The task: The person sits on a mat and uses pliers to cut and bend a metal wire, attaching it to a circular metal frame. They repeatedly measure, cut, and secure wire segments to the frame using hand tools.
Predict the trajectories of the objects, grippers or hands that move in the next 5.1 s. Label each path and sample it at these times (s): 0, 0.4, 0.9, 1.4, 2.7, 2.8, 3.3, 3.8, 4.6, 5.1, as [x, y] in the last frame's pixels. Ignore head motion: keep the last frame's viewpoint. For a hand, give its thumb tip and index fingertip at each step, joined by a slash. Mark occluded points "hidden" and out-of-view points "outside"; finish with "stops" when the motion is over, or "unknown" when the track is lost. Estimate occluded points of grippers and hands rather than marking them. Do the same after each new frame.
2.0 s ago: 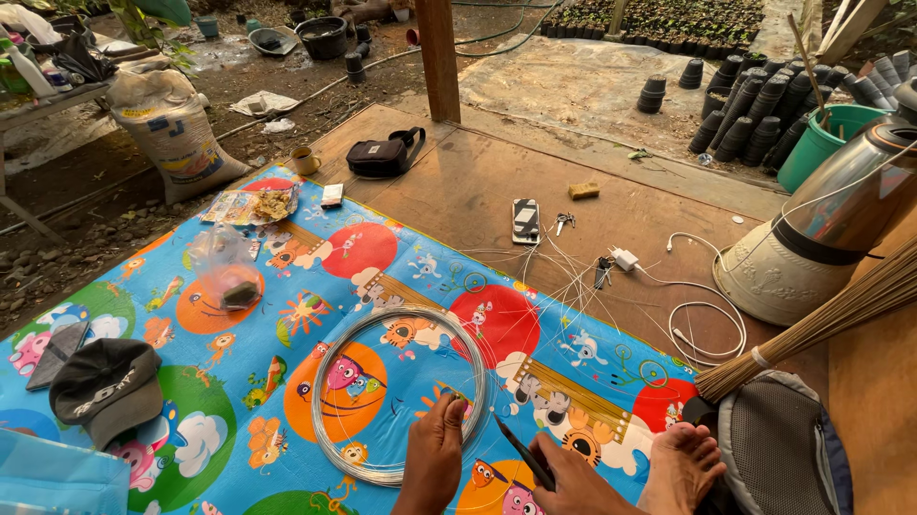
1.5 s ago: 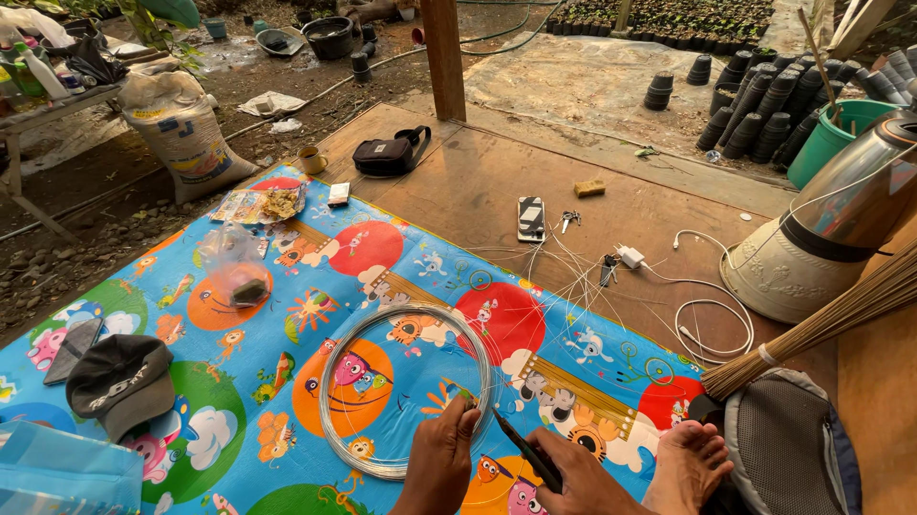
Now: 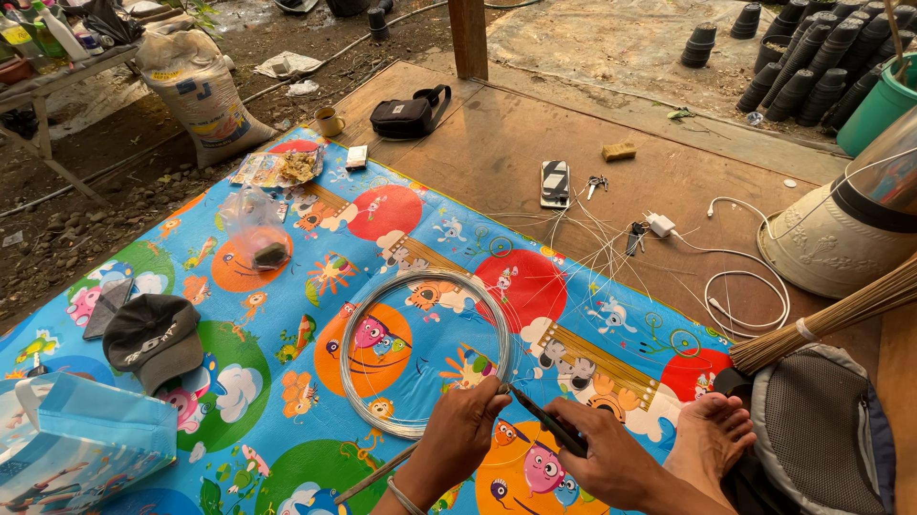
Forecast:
black pliers: [549, 421] [551, 423] [545, 479] hidden [555, 504] stops
thin bamboo stick: [377, 473] [373, 478] [473, 462] [452, 440] hidden hidden hidden hidden [507, 418] [508, 346]
left hand: [509, 394]/[494, 406] [510, 402]/[490, 415] [432, 344]/[457, 340] [329, 366]/[348, 351] [513, 463]/[507, 450] [513, 466]/[509, 457] [514, 388]/[507, 379] [515, 387]/[508, 378] [485, 303]/[478, 294] [513, 249]/[517, 255]
right hand: [558, 452]/[551, 426] [573, 443]/[572, 433] [535, 489]/[549, 460] [529, 514]/[546, 514] [614, 450]/[624, 427] [612, 458]/[619, 438] [613, 473]/[617, 456] [614, 470]/[620, 458] [617, 459]/[619, 454] [622, 480]/[627, 473]

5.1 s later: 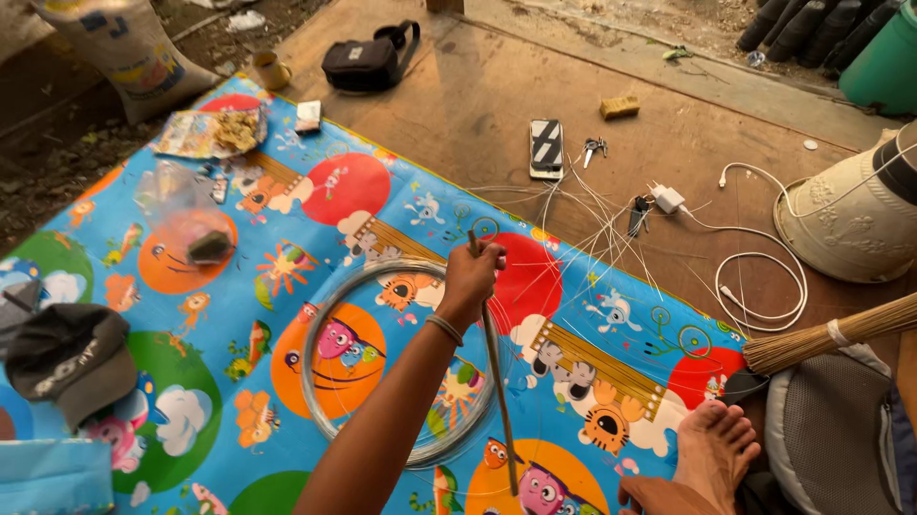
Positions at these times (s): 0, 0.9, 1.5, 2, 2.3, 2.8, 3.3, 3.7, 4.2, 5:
thin bamboo stick: [494, 365] outside outside outside outside outside outside outside outside [462, 450]
coil of silver wire: [401, 363] [401, 363] [412, 378] [416, 402] stops
left hand: [500, 246]/[504, 253] [388, 387]/[400, 385] [508, 485]/[477, 447] [511, 447]/[474, 423] [456, 344]/[487, 364] [467, 388]/[507, 422] [484, 419]/[514, 443] outside [530, 453]/outside [418, 296]/[443, 336]
right hand: [621, 504]/[625, 494] [555, 453]/[532, 474] [557, 437]/[536, 458] [545, 441]/[526, 457] [576, 431]/[551, 435] [560, 472]/[545, 465] [553, 497]/[541, 475] outside outside [490, 440]/[475, 404]

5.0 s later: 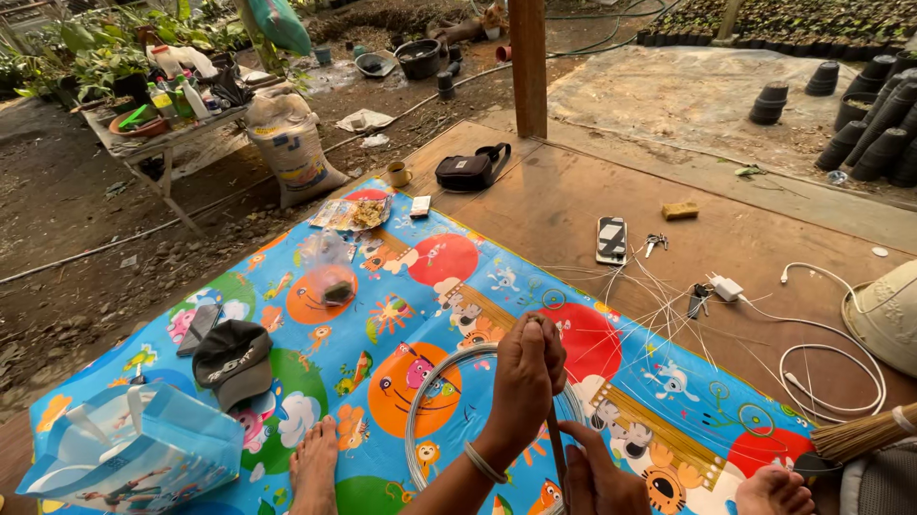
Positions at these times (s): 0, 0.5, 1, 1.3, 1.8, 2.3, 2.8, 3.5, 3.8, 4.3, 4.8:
thin bamboo stick: [555, 436] [538, 435] [554, 483] [552, 490] [546, 500] [530, 472] [460, 420] [448, 425] [448, 425] [448, 427] [469, 485]
left hand: [534, 317]/[548, 343] [511, 332]/[528, 354] [527, 384]/[537, 408] [520, 403]/[537, 415] [514, 403]/[526, 424] [498, 373]/[500, 385] [371, 305]/[374, 315] [346, 313]/[353, 312] [347, 317]/[351, 317] [347, 317]/[348, 323] [415, 317]/[414, 330]
right hand: [573, 446]/[563, 418] [544, 445]/[542, 416] [553, 493]/[556, 458] [552, 500]/[553, 478] [542, 499]/[544, 474] [542, 497]/[542, 468] outside outside outside outside outside

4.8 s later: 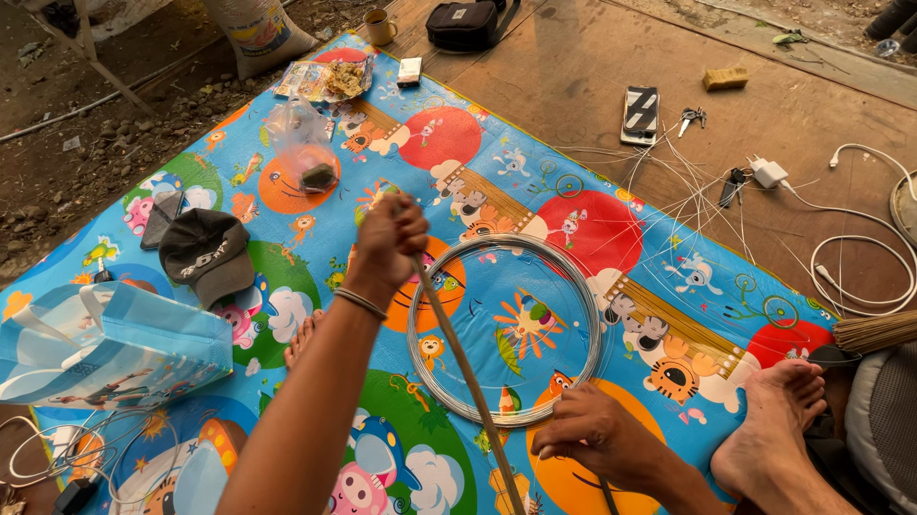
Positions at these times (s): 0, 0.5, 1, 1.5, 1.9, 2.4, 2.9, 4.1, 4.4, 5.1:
black pliers: [606, 494] [606, 494] [606, 494] [606, 494] [606, 494] [602, 472] [638, 367] [617, 355] [610, 353] [571, 469]
thin bamboo stick: [466, 372] [515, 440] [524, 453] [496, 431] [469, 414] [448, 399] [436, 405] [463, 418] [453, 430] [493, 372]
left hand: [399, 192]/[399, 207] [598, 292]/[595, 328] [613, 323]/[624, 345] [606, 326]/[596, 366] [540, 269]/[539, 303] [500, 241]/[502, 277] [523, 257]/[518, 293] [563, 290]/[551, 322] [554, 279]/[553, 315] [466, 213]/[501, 206]
right hand: [543, 457]/[546, 454] [604, 375]/[598, 366] [633, 345]/[630, 336] [629, 342]/[625, 329] [643, 436]/[659, 411] [614, 510]/[619, 479] [631, 408]/[621, 375] [621, 386]/[619, 382] [608, 392]/[613, 383] [487, 496]/[488, 433]

